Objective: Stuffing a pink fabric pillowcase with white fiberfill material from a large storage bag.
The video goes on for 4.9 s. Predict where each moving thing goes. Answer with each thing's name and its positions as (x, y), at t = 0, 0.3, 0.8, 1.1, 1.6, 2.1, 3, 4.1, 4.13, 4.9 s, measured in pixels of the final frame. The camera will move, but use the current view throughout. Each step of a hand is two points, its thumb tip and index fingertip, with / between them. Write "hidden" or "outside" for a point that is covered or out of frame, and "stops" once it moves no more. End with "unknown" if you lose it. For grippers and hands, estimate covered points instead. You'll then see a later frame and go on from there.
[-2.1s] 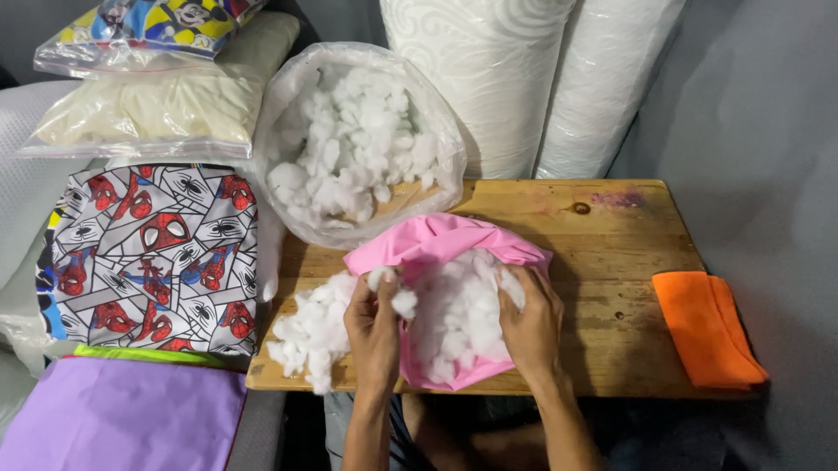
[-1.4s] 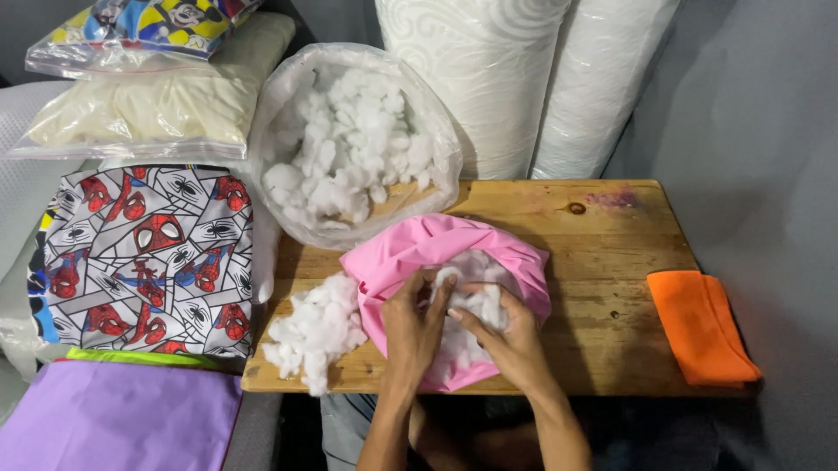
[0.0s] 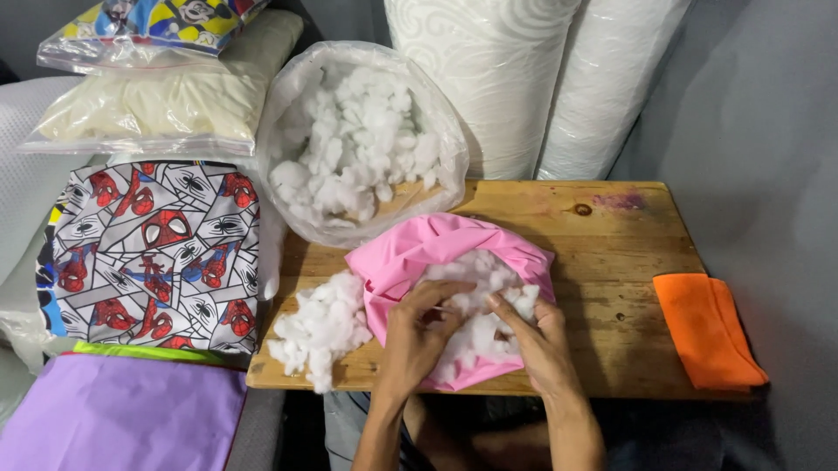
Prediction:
handful of white fiberfill: (504, 306) (525, 297) (485, 299) (516, 302) (504, 283) (521, 285) (507, 292) (516, 292) (516, 293) (495, 289)
left hand: (465, 313)/(475, 288) (448, 288)/(447, 274) (475, 304)/(467, 294) (451, 282)/(445, 300) (439, 308)/(456, 281) (459, 311)/(462, 307) (469, 318)/(458, 290) (462, 321)/(472, 314) (465, 318)/(472, 309) (440, 303)/(444, 289)
right hand: (490, 298)/(492, 300) (501, 292)/(508, 280) (478, 301)/(478, 287) (482, 304)/(506, 295) (502, 284)/(507, 275) (503, 279)/(508, 277) (490, 292)/(498, 281) (510, 289)/(524, 280) (508, 291)/(520, 283) (496, 291)/(503, 276)

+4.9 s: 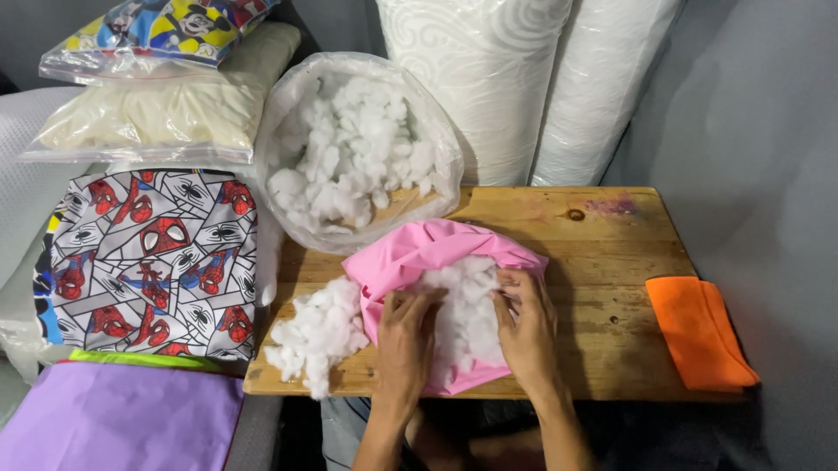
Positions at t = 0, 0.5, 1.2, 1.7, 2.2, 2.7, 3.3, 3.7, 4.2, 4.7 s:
handful of white fiberfill: (491, 290) (453, 300) (453, 300) (453, 300) (453, 300) hidden hidden hidden hidden hidden
handful of white fiberfill: (333, 305) (333, 305) (329, 306) (331, 282) (398, 256) (469, 289) (487, 293) (504, 299) (500, 301) (481, 298)
left hand: (437, 306)/(441, 292) (421, 336)/(431, 296) (355, 335)/(306, 294) (344, 326)/(303, 301) (339, 322)/(301, 289) (450, 305)/(443, 283) (476, 334)/(457, 275) (435, 286)/(430, 270) (431, 324)/(428, 285) (466, 306)/(462, 286)
right hand: (492, 294)/(499, 278) (499, 279)/(491, 274) (348, 309)/(323, 294) (351, 279)/(313, 275) (388, 278)/(386, 245) (477, 299)/(491, 265) (483, 300)/(483, 276) (490, 300)/(488, 284) (492, 294)/(494, 286) (484, 298)/(487, 277)

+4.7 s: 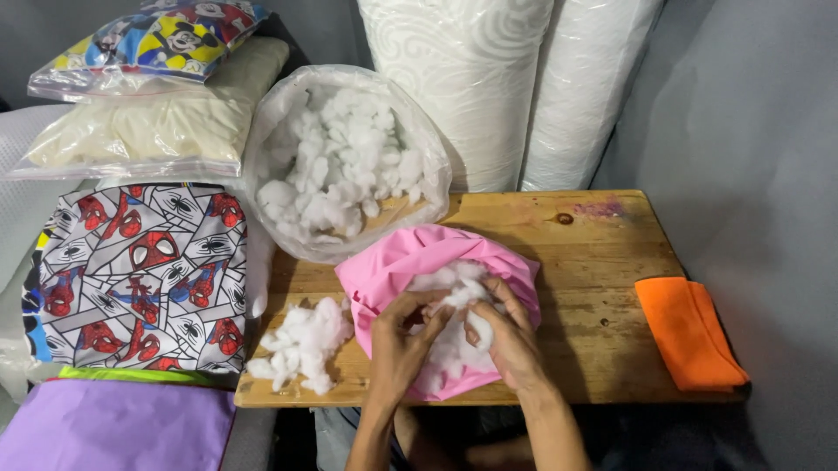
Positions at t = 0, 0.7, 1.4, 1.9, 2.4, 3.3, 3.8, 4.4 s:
handful of white fiberfill: (466, 304) (472, 298) (480, 306) (497, 300) (475, 304) (479, 295) (460, 304) (473, 295)
left hand: (451, 311)/(447, 292) (442, 311)/(443, 307) (427, 308)/(430, 276) (404, 289)/(406, 275) (435, 299)/(429, 276) (434, 313)/(437, 306) (434, 305)/(439, 288) (427, 322)/(426, 290)
right hand: (471, 303)/(474, 282) (473, 295)/(475, 286) (462, 304)/(470, 307) (480, 299)/(489, 280) (465, 308)/(459, 296) (478, 305)/(479, 275) (465, 311)/(465, 300) (470, 306)/(477, 286)

